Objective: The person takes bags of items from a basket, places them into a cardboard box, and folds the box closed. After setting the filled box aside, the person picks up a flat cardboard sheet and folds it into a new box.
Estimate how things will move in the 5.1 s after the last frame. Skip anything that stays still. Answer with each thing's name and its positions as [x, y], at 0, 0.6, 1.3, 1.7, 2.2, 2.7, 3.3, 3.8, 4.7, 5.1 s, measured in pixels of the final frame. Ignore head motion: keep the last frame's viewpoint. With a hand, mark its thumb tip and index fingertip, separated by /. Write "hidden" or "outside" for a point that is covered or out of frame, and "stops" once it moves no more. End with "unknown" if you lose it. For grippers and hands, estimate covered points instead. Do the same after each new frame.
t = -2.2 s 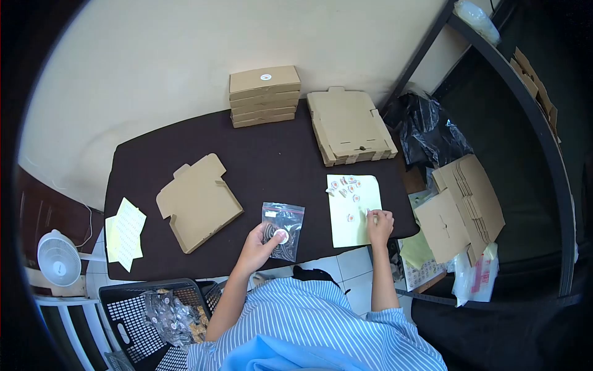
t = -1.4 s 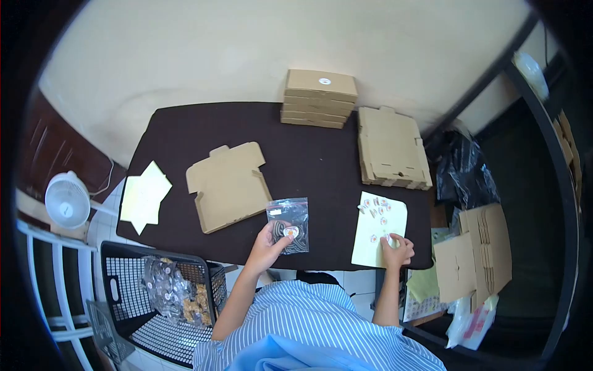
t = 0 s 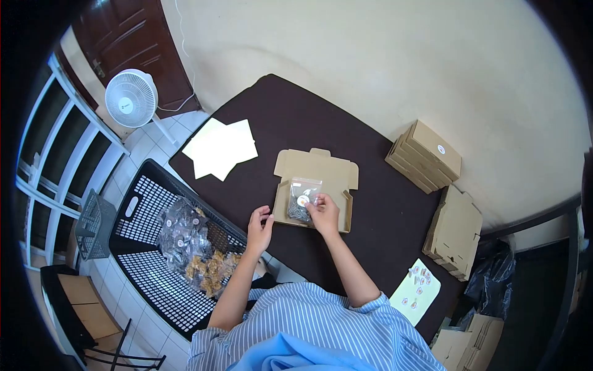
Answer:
clear zip bag of dark items with round sticker: [303, 200] [292, 205] [290, 206] [288, 206] [288, 206] [290, 206] stops
clear zip bag of dark items with round sticker: hidden hidden hidden hidden hidden hidden hidden [206, 239] [193, 222] [219, 211]
left hand: [271, 216]/[266, 207] [277, 210]/[267, 194] [284, 216]/[274, 196] [284, 215]/[274, 197] [281, 214]/[274, 197] [279, 215]/[272, 199] [205, 272]/[196, 270] [198, 231]/[203, 232] [197, 224]/[201, 226] [229, 226]/[236, 219]
right hand: [305, 205]/[315, 196] [299, 199]/[301, 188] [298, 196]/[299, 190] [288, 193]/[289, 191] [287, 196]/[287, 189] [294, 209]/[301, 193] [246, 260]/[238, 254] [241, 261]/[238, 257] [235, 260]/[234, 255] [231, 215]/[230, 208]

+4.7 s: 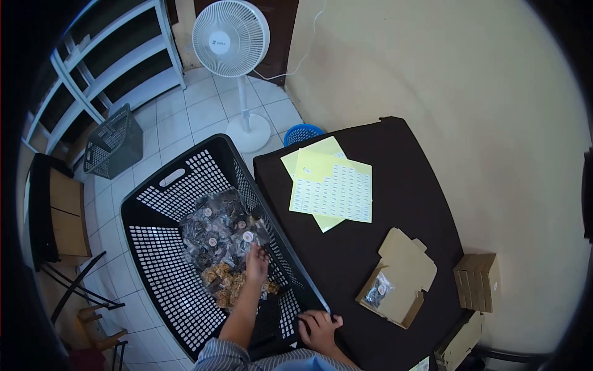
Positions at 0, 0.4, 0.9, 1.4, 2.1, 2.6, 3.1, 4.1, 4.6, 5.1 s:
clear zip bag of dark items with round sticker: [248, 239] [329, 291] [397, 334] [392, 350] [388, 343] [393, 318] [398, 307] [398, 297] stops
left hand: [252, 244]/[256, 248] [332, 311]/[341, 303] [385, 343]/[389, 334] [394, 349]/[400, 334] [384, 351]/[395, 342] [394, 318]/[396, 306] [407, 298]/[403, 281] [403, 284]/[401, 266] [391, 315]/[397, 302] [389, 313]/[397, 302]
right hand: [301, 323]/[302, 318] [351, 311]/[352, 303] [411, 339]/[416, 333] [410, 352]/[433, 335] [401, 349]/[405, 344] [410, 316]/[410, 312] [417, 304]/[417, 299] [417, 296]/[417, 291] [406, 300]/[409, 292] [401, 303]/[406, 294]

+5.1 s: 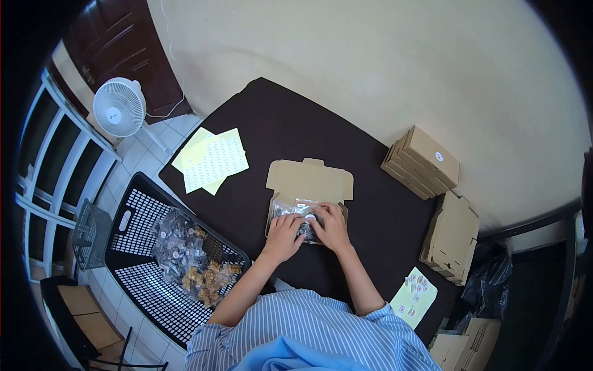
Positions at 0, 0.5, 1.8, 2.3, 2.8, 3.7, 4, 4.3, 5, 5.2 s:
clear zip bag of dark items with round sticker: hidden hidden [170, 259] [180, 259] [219, 252] [336, 219] [332, 221] stops
left hand: [304, 236]/[303, 221] [217, 257]/[208, 249] [174, 255]/[170, 253] [196, 254]/[188, 250] [221, 263]/[213, 258] [308, 249]/[306, 229] [310, 236]/[313, 221] [309, 238]/[311, 219] [323, 238]/[325, 211] [322, 237]/[324, 210]
right hand: [313, 221]/[315, 210] [264, 251]/[260, 246] [225, 275]/[218, 269] [223, 277]/[216, 269] [222, 275]/[213, 266] [333, 223]/[350, 208] [332, 230]/[344, 209] [325, 237]/[334, 220] [323, 228]/[335, 211] [322, 227]/[336, 211]

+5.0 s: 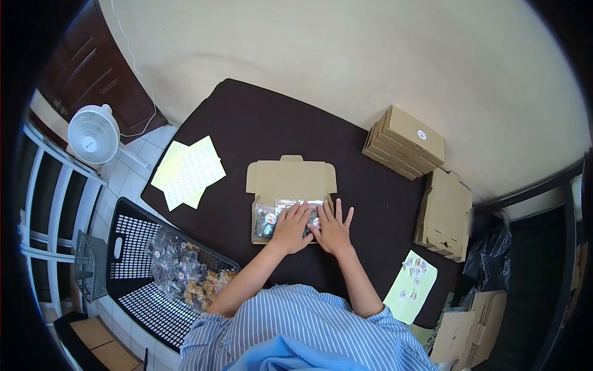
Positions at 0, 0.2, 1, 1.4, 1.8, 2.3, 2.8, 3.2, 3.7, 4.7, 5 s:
brown cardboard box with hinged lid: [291, 199] [291, 199] [292, 201] [292, 200] [294, 209] [293, 222] [293, 228] [292, 225] [292, 219] stops
left hand: [311, 235]/[309, 207] [310, 235]/[308, 207] [260, 199]/[242, 179] [259, 194]/[249, 187] [252, 195]/[248, 188] [255, 220]/[256, 204] [270, 248]/[256, 211] [270, 241]/[256, 210] [272, 247]/[267, 234] [290, 257]/[290, 241] [288, 260]/[289, 241]
right hand: [309, 225]/[320, 206] [309, 225]/[321, 205] [323, 198]/[329, 186] [330, 196]/[334, 191] [336, 199]/[339, 198] [336, 218]/[337, 206] [313, 251]/[324, 224] [306, 249]/[315, 229] [303, 244]/[305, 218] [301, 244]/[299, 216] [302, 243]/[299, 216]

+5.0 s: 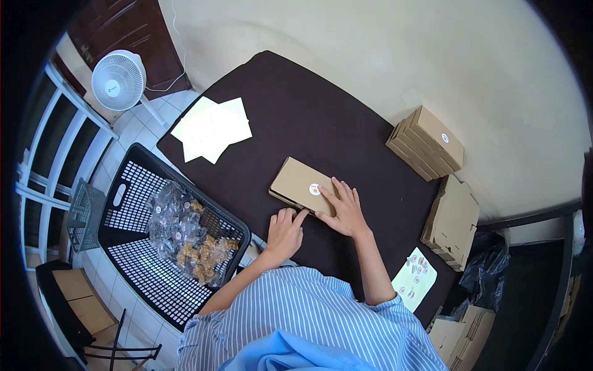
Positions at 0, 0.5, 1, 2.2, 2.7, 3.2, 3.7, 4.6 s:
left hand: [300, 231]/[306, 211] [294, 237]/[303, 214] [297, 234]/[304, 215] [294, 237]/[303, 217] [295, 237]/[303, 216] [295, 212]/[299, 203] [295, 207]/[295, 204] [292, 205]/[275, 176]

